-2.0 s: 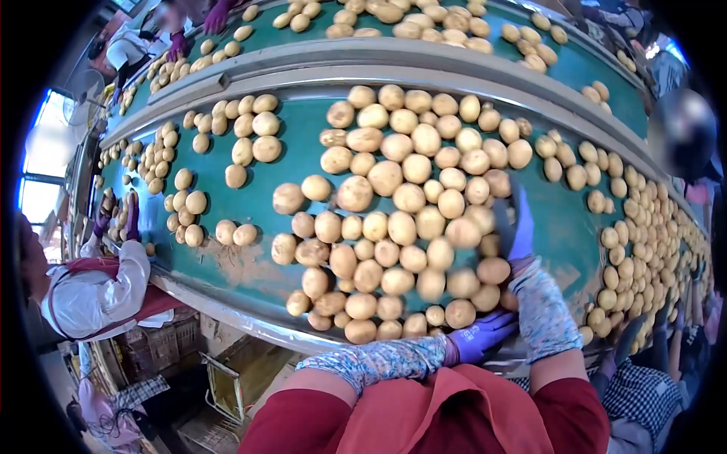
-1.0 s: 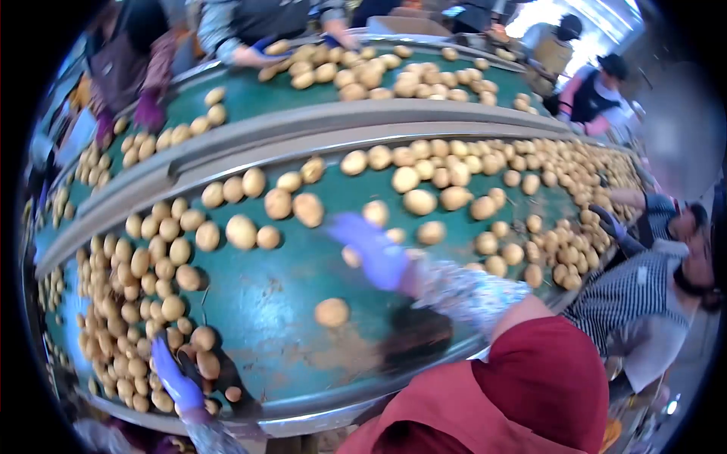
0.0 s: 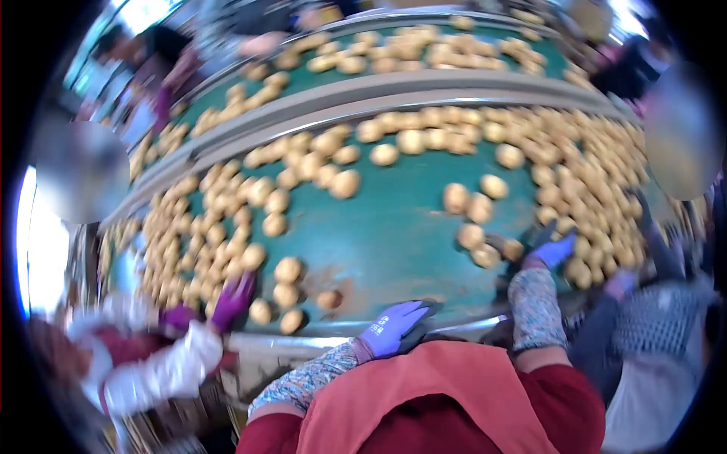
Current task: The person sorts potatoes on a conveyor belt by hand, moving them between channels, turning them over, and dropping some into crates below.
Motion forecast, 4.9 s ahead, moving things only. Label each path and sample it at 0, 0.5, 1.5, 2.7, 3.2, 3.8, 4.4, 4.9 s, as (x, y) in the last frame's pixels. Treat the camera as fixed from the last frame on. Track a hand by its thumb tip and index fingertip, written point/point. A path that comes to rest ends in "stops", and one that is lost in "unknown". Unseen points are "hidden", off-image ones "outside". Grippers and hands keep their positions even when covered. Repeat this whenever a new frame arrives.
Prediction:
brownish potato: hidden hidden hidden (326, 199) (326, 199) (326, 199) (326, 199) (170, 219)
left hand: (420, 333)/(430, 308) (310, 318)/(309, 298) (215, 311)/(202, 295) (235, 303)/(233, 286) (175, 273)/(173, 262) (165, 292)/(162, 284) (158, 289)/(154, 278) (128, 278)/(122, 273)
right hand: (551, 221)/(565, 222) (278, 230)/(284, 206) (355, 236)/(365, 222) (252, 234)/(252, 216) (209, 215)/(206, 202) (190, 200)/(187, 190) (163, 228)/(169, 211) (168, 222)/(171, 211)

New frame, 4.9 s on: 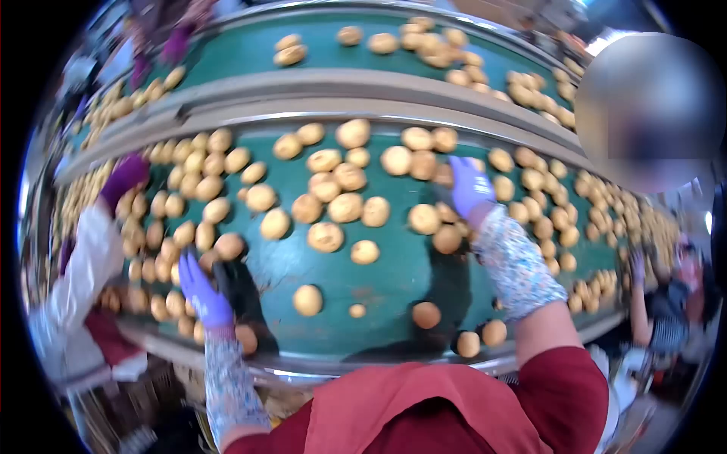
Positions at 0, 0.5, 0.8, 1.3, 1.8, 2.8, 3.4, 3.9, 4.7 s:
brownish potato: (445, 175) (484, 116) hidden hidden hidden hidden hidden hidden hidden
left hand: (220, 267)/(195, 250) (294, 350)/(291, 322) (260, 344)/(260, 319) (218, 336)/(222, 315) (176, 317)/(179, 302) (123, 296)/(113, 276) (155, 326)/(165, 324) (105, 273)/(107, 260) (110, 307)/(113, 300)
right hand: (446, 180)/(449, 162) (459, 174)/(465, 163) (361, 344)/(377, 334) (268, 373)/(282, 361) (225, 355)/(230, 345) (221, 309)/(235, 304) (110, 254)/(112, 241) (231, 231)/(250, 229) (129, 246)/(142, 239)

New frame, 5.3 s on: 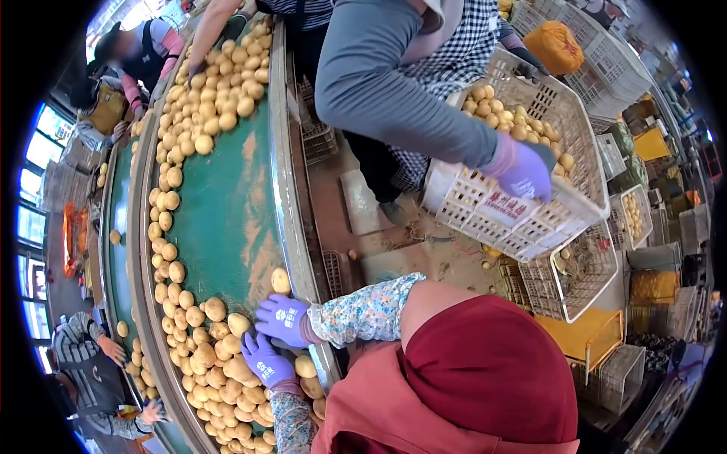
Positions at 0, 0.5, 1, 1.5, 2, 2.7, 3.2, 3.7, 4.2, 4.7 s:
large heap of potatoes: hidden hidden hidden hidden hidden (210, 303) (199, 308) (218, 342) (268, 432) outside
left hand: (277, 342)/(261, 330) (304, 403)/(296, 394) outside (304, 451)/(287, 450) (339, 413)/(326, 401) (335, 298)/(321, 277) (252, 198)/(239, 190) (283, 240)/(283, 237) (309, 337)/(309, 335) outside
right hand: (271, 343)/(263, 328) (293, 375)/(279, 367) (251, 247)/(256, 220) (230, 247)/(223, 235) (309, 403)/(287, 390) (285, 199)/(271, 179) (185, 180)/(175, 171) (189, 235)/(181, 235) (219, 354)/(211, 344) outside

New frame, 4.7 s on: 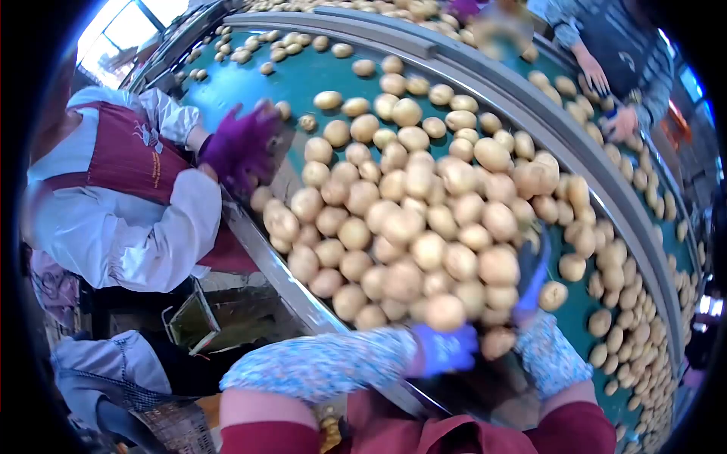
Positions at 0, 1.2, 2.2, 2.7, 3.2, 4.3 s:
cluster of potatoes: hidden (659, 359) (625, 347) (479, 200) (247, 87) hidden
left hand: (460, 363)/(465, 358) (632, 380)/(644, 370) (555, 434)/(568, 431) (492, 373)/(510, 364) (282, 114)/(288, 110) (538, 401)/(547, 390)
right hand: (523, 241)/(534, 222) (622, 409)/(625, 415) (645, 331)/(648, 316) (549, 197)/(557, 189) (322, 61)/(322, 46) (534, 339)/(557, 298)

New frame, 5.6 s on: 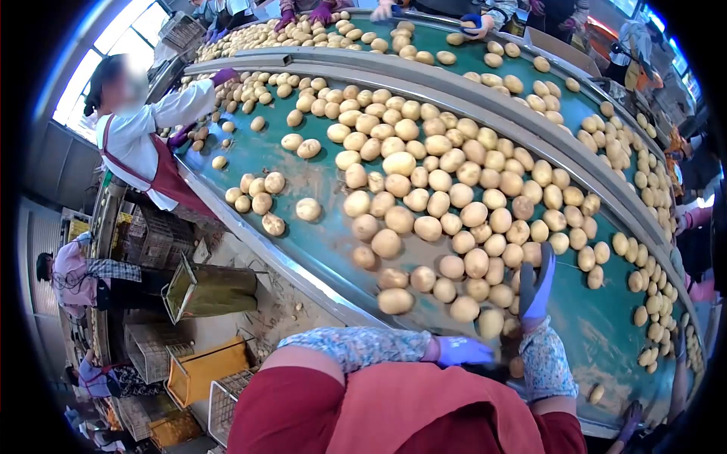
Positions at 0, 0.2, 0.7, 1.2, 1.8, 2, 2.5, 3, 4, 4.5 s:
pile of potatoes: (460, 250) (383, 214) (254, 143) (208, 109) (218, 94) (218, 94) hidden hidden hidden hidden
left hand: (474, 372)/(495, 366) (439, 349)/(467, 339) (323, 252)/(338, 246) (229, 150)/(233, 147) (224, 146)/(227, 129) (220, 177)/(221, 160) (271, 218)/(281, 197) (258, 184)/(267, 168) (213, 103)/(212, 93) (208, 160)/(214, 154)
right hand: (523, 264)/(543, 245) (469, 219)/(488, 204) (310, 146)/(326, 133) (232, 125)/(236, 109) (261, 145)/(260, 133) (393, 124)/(405, 116) (313, 194)/(309, 181) (297, 109)/(303, 102) (269, 119)/(280, 109) (234, 104)/(234, 99)

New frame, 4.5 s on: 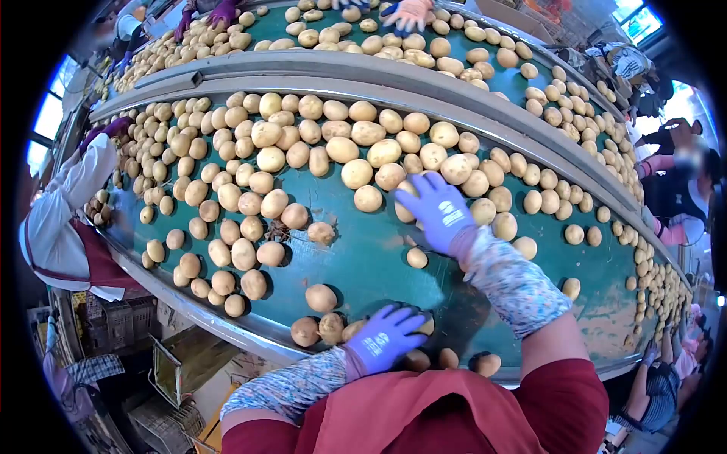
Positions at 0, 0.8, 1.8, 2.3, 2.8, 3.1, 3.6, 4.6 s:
cluster of potatoes: hidden hidden (165, 234) (147, 208) (117, 179) (119, 157) hidden hidden
yellow potato: hidden hidden hidden (188, 147) (243, 133) (261, 33) hidden hidden
left hand: (407, 351)/(423, 337) (204, 198)/(215, 186) (241, 277)/(244, 254) (189, 210)/(198, 190) (139, 167)/(140, 153) (135, 181)/(134, 171) (138, 204)/(142, 185) (187, 298)/(203, 287)
right hand: (414, 211)/(402, 194) (348, 267)/(338, 233) (259, 152)/(269, 122) (173, 185)/(171, 165) (239, 135)/(249, 114) (261, 88)/(289, 73) (265, 297)/(280, 293) (233, 198)/(251, 175)

